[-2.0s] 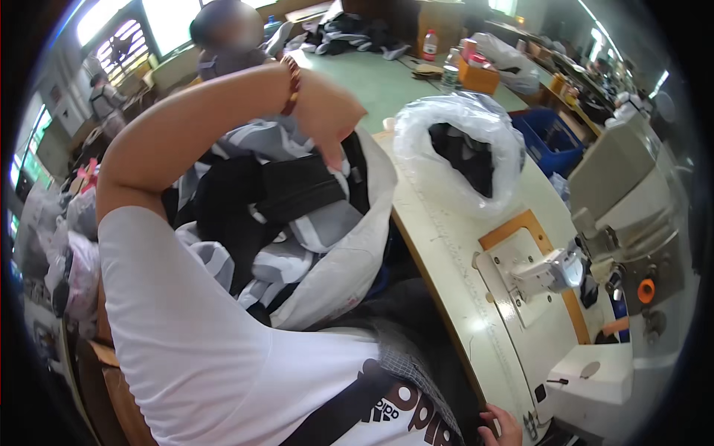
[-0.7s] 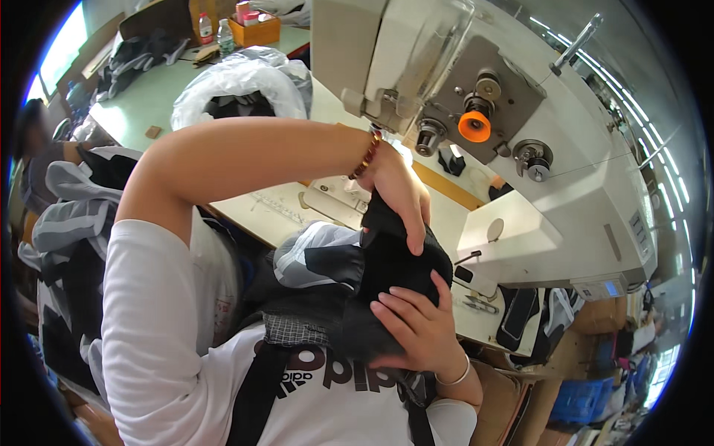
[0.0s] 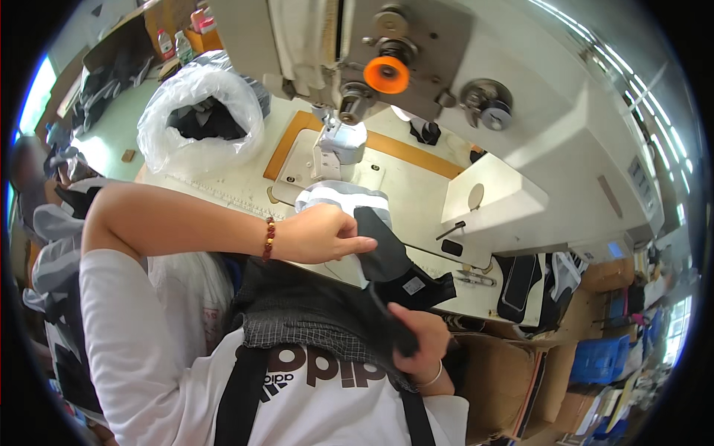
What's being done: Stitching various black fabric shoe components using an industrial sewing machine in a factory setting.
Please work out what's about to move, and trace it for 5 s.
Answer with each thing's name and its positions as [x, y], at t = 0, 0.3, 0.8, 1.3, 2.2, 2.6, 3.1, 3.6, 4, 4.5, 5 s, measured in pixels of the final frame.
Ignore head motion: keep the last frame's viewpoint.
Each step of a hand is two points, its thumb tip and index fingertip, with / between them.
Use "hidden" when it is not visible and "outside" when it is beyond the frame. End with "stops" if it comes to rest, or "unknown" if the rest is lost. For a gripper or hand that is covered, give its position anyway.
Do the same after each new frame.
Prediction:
black and grey shoe upper: [385, 254] [399, 269] [392, 229] [405, 205] [345, 214] [337, 209] [332, 207] [334, 208] [335, 208] [351, 221] [349, 225]
black fabric lining piece: hidden hidden hidden hidden hidden hidden hidden [220, 122] [239, 188] [308, 194] [324, 168]
left hand: [371, 251]/[341, 253] [407, 245]/[387, 250] [399, 216]/[407, 219] [414, 263]/[419, 274] [335, 156]/[329, 197] [336, 160]/[329, 195] [213, 135]/[215, 129] [217, 152]/[222, 147] [232, 156]/[230, 154] [304, 196]/[287, 177] [306, 198]/[322, 198]
right hand: [393, 331]/[394, 302] [326, 327]/[327, 282] [394, 257]/[424, 181] [398, 248]/[400, 217] [372, 157]/[354, 145] [369, 150]/[353, 137] [371, 156]/[352, 138] [371, 159]/[355, 141] [364, 161]/[347, 147] [343, 179]/[362, 169] [358, 164]/[361, 160]

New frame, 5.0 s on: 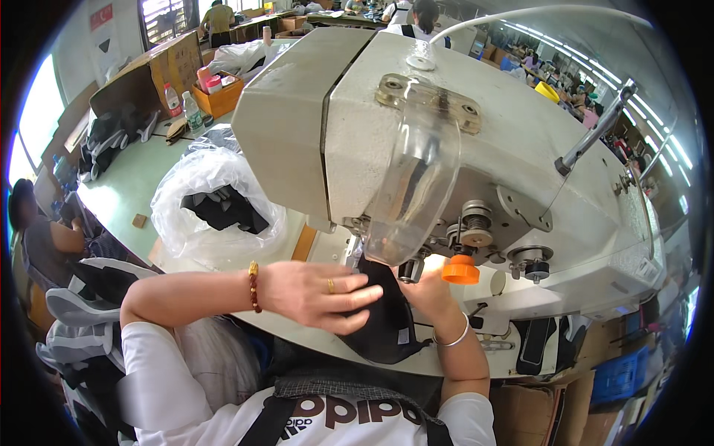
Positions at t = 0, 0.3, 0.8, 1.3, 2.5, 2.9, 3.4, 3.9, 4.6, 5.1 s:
black and grey shoe upper: [382, 321] [376, 321] [384, 322] [387, 323] [379, 326] [374, 334] [370, 338] [369, 340] [375, 328] [374, 322]
black fabric lining piece: [359, 277] [351, 269] [350, 299] [340, 310] stops
left hand: [343, 305]/[360, 308] [361, 276]/[377, 276] [354, 281]/[348, 280] [349, 284]/[343, 283] [345, 273]/[355, 262] [344, 276]/[357, 267] [344, 276]/[355, 265] [348, 272]/[358, 263] stops
right hand: [388, 264]/[390, 259] [387, 273]/[390, 266] [395, 272]/[392, 262] [399, 271]/[386, 260] [379, 290]/[385, 264] [395, 290]/[386, 257] [396, 286]/[392, 257] [393, 276]/[393, 251] [393, 285]/[398, 262] [393, 276]/[384, 252]

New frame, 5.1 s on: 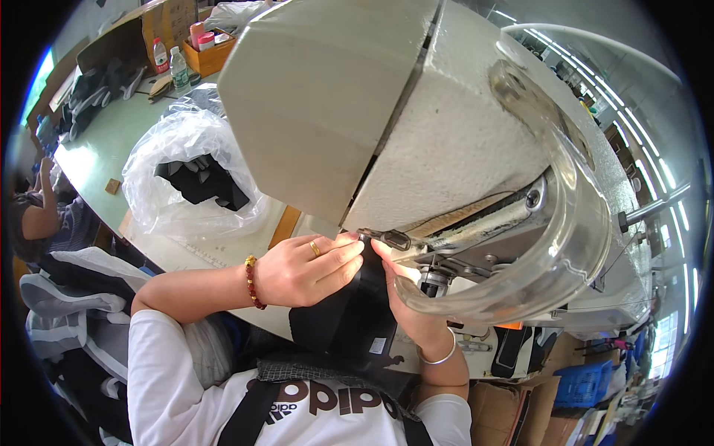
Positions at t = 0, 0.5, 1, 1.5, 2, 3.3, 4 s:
black and grey shoe upper: [364, 323] [362, 317] [361, 319] [362, 315] [383, 311] [365, 322] [372, 316]
black fabric lining piece: [326, 310] [323, 307] [325, 307] [335, 288] [338, 314] [330, 318] [320, 327]
left hand: [343, 268]/[355, 257] [344, 271]/[353, 260] [342, 270]/[348, 262] [328, 253]/[339, 247] [335, 293]/[344, 287] [354, 293]/[361, 273] [322, 323]/[344, 303]
right hand: [387, 273]/[380, 247] [389, 262]/[379, 242] [389, 261]/[380, 240] [384, 268]/[401, 262] [396, 287]/[387, 269] [348, 332]/[360, 317] [365, 316]/[366, 298]

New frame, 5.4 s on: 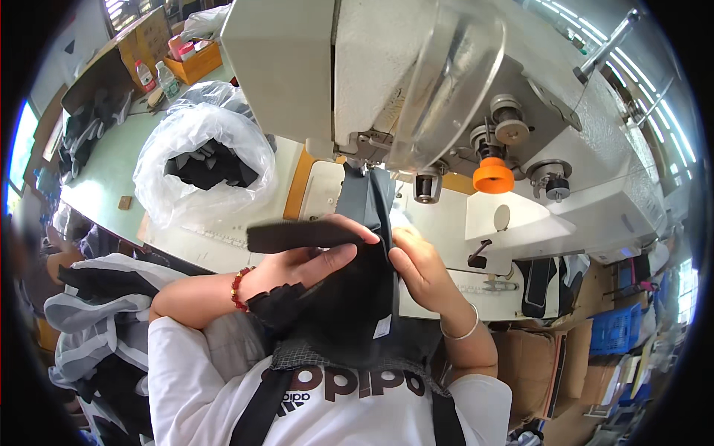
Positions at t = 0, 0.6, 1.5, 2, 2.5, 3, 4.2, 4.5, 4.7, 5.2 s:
black and grey shoe upper: [357, 284] [375, 241] [371, 286] [360, 291] [378, 261] [381, 277] [374, 281] [371, 287] [372, 289] [383, 277]
black fabric lining piece: [335, 232] [369, 277] [325, 291] [284, 247] [345, 303] [374, 202] [324, 280] [325, 292] [326, 293] [343, 297]
left hand: [354, 251]/[372, 242] [347, 280]/[373, 239] [325, 266]/[348, 244] [320, 242]/[326, 222] [341, 269]/[352, 251] [380, 258]/[365, 252] [338, 262]/[349, 243] [337, 266]/[348, 249] stops
right hand: [388, 256]/[383, 241] [372, 233]/[359, 228] [361, 242]/[351, 225] [362, 243]/[354, 226] [378, 242]/[375, 238] [387, 232]/[386, 219] [370, 241]/[366, 235] [365, 243]/[363, 226] [361, 247]/[360, 229] [366, 247]/[362, 234]

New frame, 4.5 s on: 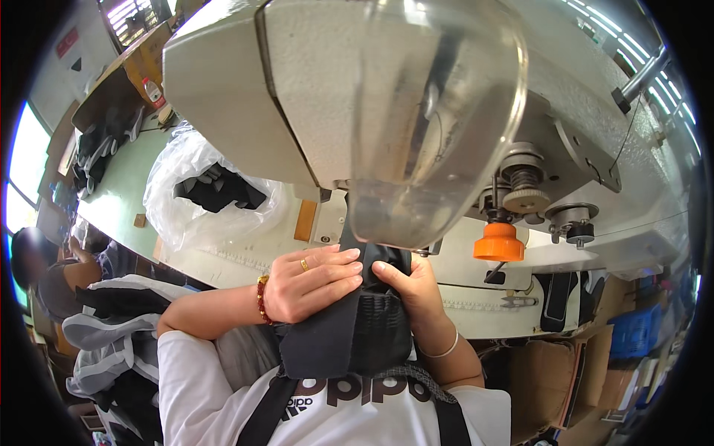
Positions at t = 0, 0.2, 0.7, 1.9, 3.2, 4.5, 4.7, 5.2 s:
black and grey shoe upper: [379, 312] [380, 313] [390, 303] [399, 289] [382, 285] [363, 281] [367, 277] [376, 281]
black fabric lining piece: [330, 319] [331, 320] [348, 325] [354, 309] [322, 278] [334, 227] [339, 238] [335, 251]
left hand: [344, 293]/[353, 276] [344, 292]/[355, 276] [347, 289]/[354, 276] [357, 265]/[361, 251] [347, 258]/[356, 239] [361, 243]/[358, 237] [368, 262]/[378, 239] [339, 235]/[353, 230]
right hand: [374, 266]/[373, 247] [370, 269]/[370, 249] [374, 271]/[372, 256] [408, 260]/[408, 259] [449, 239]/[433, 227] [349, 315]/[371, 238] [388, 282]/[359, 243] [403, 268]/[394, 243]

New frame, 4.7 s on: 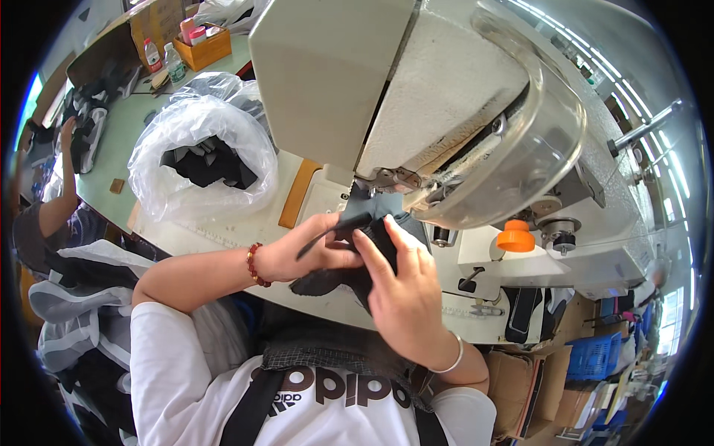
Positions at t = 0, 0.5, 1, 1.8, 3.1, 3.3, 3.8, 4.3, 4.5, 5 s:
black and grey shoe upper: [359, 270] [366, 275] [349, 270] [343, 268] [382, 238] [382, 238] [382, 242] [388, 242] stops
black fabric lining piece: [335, 229] [329, 241] [313, 244] [308, 237] [311, 263] [304, 260] [306, 270] [313, 272] stops
left hand: [361, 255]/[371, 235] [336, 226]/[349, 223] [352, 233]/[355, 222] [349, 226]/[353, 216] [349, 228]/[347, 210] [348, 227]/[349, 201] [341, 224]/[345, 209] [352, 225]/[353, 227] stops
right hand: [379, 277]/[361, 235] [392, 265]/[388, 240] [366, 253]/[372, 241] [369, 232]/[370, 223] [362, 263]/[355, 246] [356, 265]/[352, 244] [356, 268]/[350, 250] [357, 273]/[353, 243] [363, 271]/[356, 248] [367, 274]/[355, 252]

